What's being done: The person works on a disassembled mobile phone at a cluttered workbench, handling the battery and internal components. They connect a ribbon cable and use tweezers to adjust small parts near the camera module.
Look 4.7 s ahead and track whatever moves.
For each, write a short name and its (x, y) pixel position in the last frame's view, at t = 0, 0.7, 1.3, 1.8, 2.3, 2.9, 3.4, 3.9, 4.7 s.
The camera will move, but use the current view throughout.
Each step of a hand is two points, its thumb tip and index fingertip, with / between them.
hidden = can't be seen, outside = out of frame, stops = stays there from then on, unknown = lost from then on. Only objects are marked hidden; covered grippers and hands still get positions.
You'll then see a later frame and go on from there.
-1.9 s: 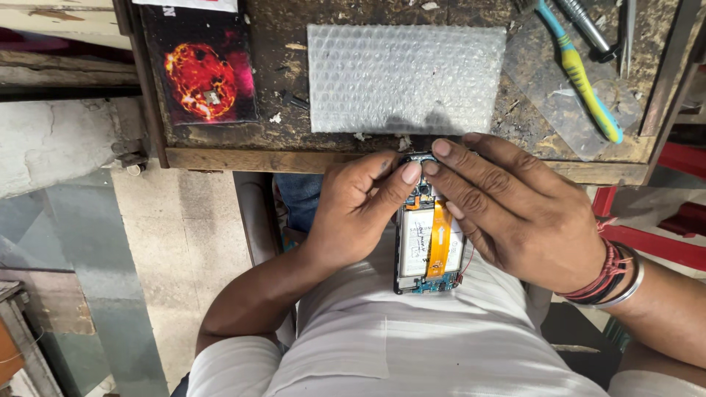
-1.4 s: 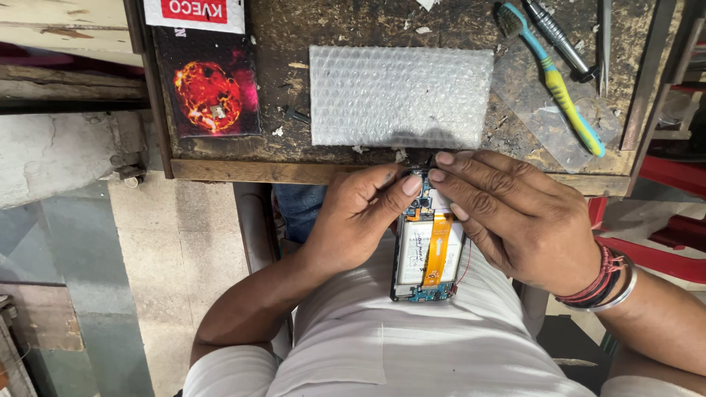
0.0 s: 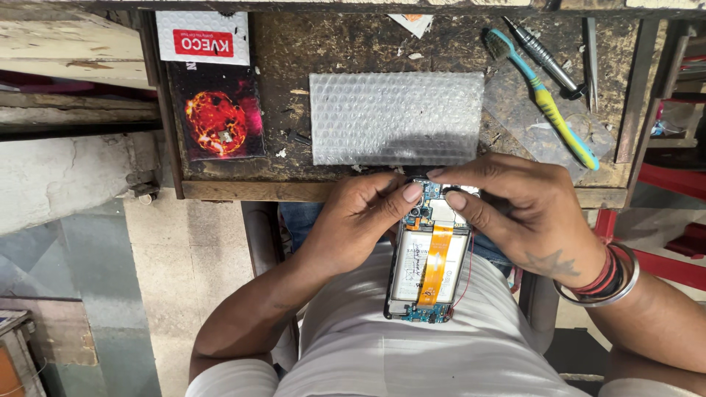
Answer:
opened smartphone with orange ribbon cable: (430, 250) (431, 253) (426, 258) (414, 262) (415, 253) (422, 258) (434, 259) (444, 284) (469, 288)
left hand: (415, 191)/(415, 215) (413, 190)/(425, 209) (416, 184)/(420, 210) (426, 172)/(426, 202) (425, 163)/(443, 142) (426, 170)/(448, 141) (410, 190)/(435, 144) (414, 193)/(443, 175) (424, 198)/(446, 174)
right hand: (452, 202)/(442, 177) (462, 208)/(439, 184) (489, 212)/(436, 181) (489, 202)/(443, 170) (478, 192)/(446, 165) (454, 193)/(446, 164) (459, 191)/(461, 163) (451, 209)/(455, 182) (454, 210)/(460, 185)

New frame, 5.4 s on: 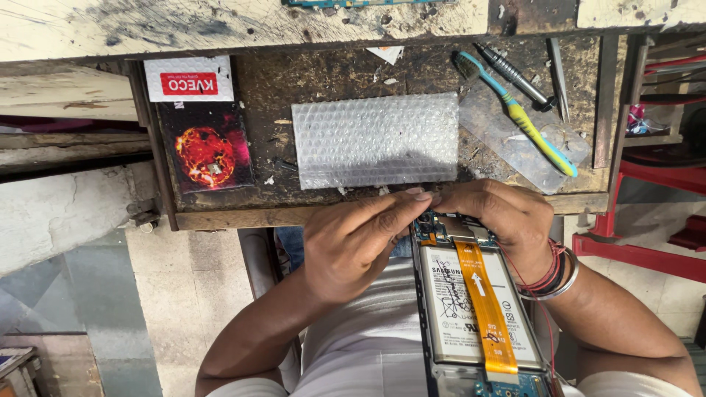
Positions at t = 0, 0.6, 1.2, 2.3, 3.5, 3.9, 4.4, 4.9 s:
opened smartphone with orange ribbon cable: (470, 301) (468, 304) (463, 307) (456, 307) (408, 307) (405, 308) (398, 309) (398, 311)
left hand: (406, 221)/(424, 197) (408, 218)/(420, 197) (408, 220)/(419, 204) (407, 222)/(415, 201) (376, 218)/(392, 198) (391, 224)/(397, 199) (395, 228)/(398, 200) (394, 229)/(397, 201)
right hand: (438, 226)/(442, 203) (438, 231)/(442, 204) (435, 239)/(440, 206) (435, 235)/(437, 208) (417, 238)/(412, 204) (418, 239)/(415, 207) (417, 238)/(414, 207) (423, 239)/(414, 208)

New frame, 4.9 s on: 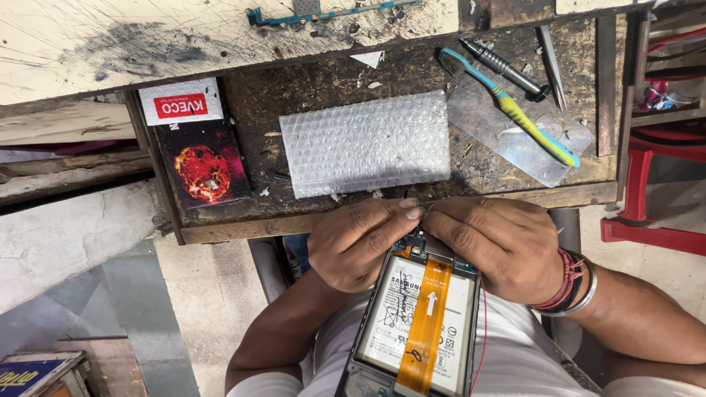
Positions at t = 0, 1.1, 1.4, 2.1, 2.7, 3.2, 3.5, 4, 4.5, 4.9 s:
opened smartphone with orange ribbon cable: (418, 316) (429, 299) (445, 267) (450, 157) (456, 150) (449, 152) (455, 148) (449, 147) (418, 147) (427, 144)
small camera module: hidden hidden hidden hidden hidden hidden (359, 138) (360, 142) (355, 133) (377, 125)
left hand: (411, 237)/(413, 209) (407, 221)/(412, 197) (404, 192)/(404, 176) (384, 157)/(388, 122) (378, 139)/(392, 112) (375, 122)/(372, 109) (366, 113)/(363, 98) (373, 148)/(358, 130) (355, 138)/(346, 125) (372, 130)/(379, 118)
right hand: (440, 245)/(430, 215) (439, 226)/(434, 194) (460, 187)/(460, 145) (475, 158)/(460, 113) (482, 154)/(469, 105) (474, 151)/(458, 105) (475, 145)/(462, 103) (464, 142)/(457, 100) (435, 142)/(439, 97) (443, 135)/(451, 99)

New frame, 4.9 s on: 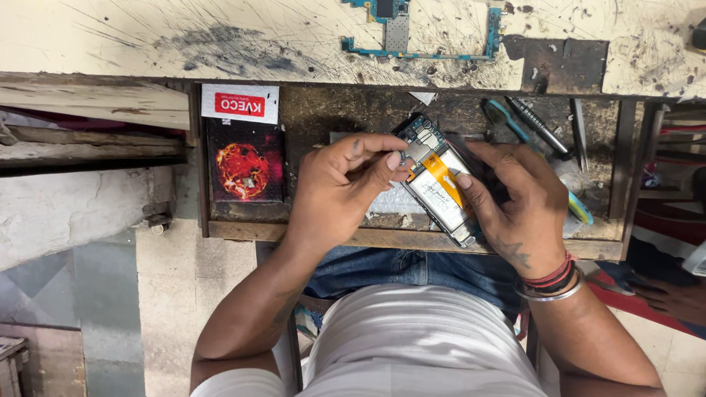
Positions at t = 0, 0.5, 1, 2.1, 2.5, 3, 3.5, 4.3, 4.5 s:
opened smartphone with orange ribbon cable: (437, 180) (436, 180) (437, 181) (403, 181) (396, 175) (415, 179) (425, 178) stops
small camera module: (402, 156) (406, 161) (406, 163) (385, 166) (353, 165) (353, 167) (367, 168) stops
left hand: (397, 160)/(403, 149) (404, 168)/(407, 149) (407, 175)/(408, 149) (380, 180)/(376, 155) (352, 174)/(345, 154) (349, 174)/(345, 155) (365, 175)/(361, 156) stops
right hand: (460, 175)/(474, 143) (459, 174)/(472, 144) (460, 171)/(472, 143) (444, 180)/(453, 149) (449, 182)/(456, 147) (491, 237)/(504, 210) outside outside outside

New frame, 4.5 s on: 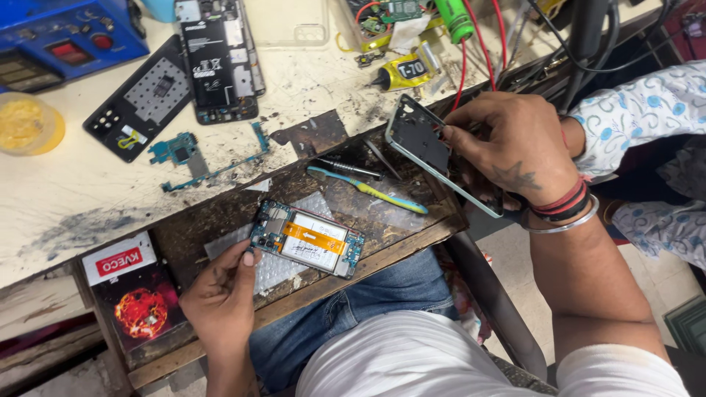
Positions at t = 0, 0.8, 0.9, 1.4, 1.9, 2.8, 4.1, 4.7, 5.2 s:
small camera module: (249, 249) (265, 249) (269, 253) (292, 257) (292, 254) (295, 256) (296, 256) (296, 259) (295, 267)
left hand: (248, 255)/(244, 244) (257, 259)/(258, 248) (263, 263)/(264, 250) (283, 260)/(278, 253) (284, 262)/(278, 253) (287, 264)/(276, 253) (288, 264)/(282, 256) (288, 268)/(280, 259) (290, 278)/(281, 268)
right hand: (448, 133)/(450, 121) (326, 257)/(320, 244) (306, 258)/(299, 245) (304, 263)/(303, 252) (306, 261)/(305, 253) (308, 262)/(306, 253) (309, 262)/(307, 254) (308, 264)/(305, 257) (308, 273)/(306, 265)

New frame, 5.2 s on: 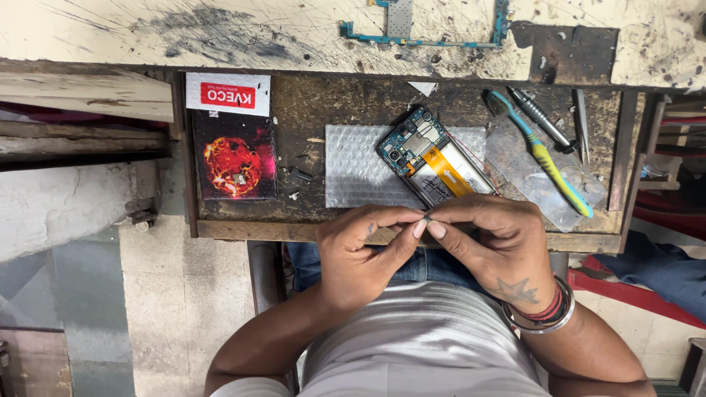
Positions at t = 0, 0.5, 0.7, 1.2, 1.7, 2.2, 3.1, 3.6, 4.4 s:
small camera module: (426, 216) (422, 208) (421, 211) (424, 217) (429, 221) (434, 222) (408, 177) stops
metal tweezers: (582, 126) (582, 126) (582, 126) (582, 126) (582, 126) (582, 126) (601, 121) (673, 230) (495, 224)
left hand: (418, 226)/(415, 211) (415, 220)/(416, 193) (415, 219)/(419, 195) (418, 221)/(426, 203) (425, 225)/(432, 207) (432, 231)/(430, 211) (405, 186)/(403, 170) (409, 185)/(410, 167) (408, 185)/(409, 167)
right hand: (434, 228)/(435, 217) (432, 220)/(433, 213) (435, 223)/(429, 216) (445, 227)/(429, 217) (449, 230)/(434, 221) (446, 230)/(441, 220) (611, 153)/(618, 137) (638, 258)/(642, 222) (433, 192)/(445, 188)

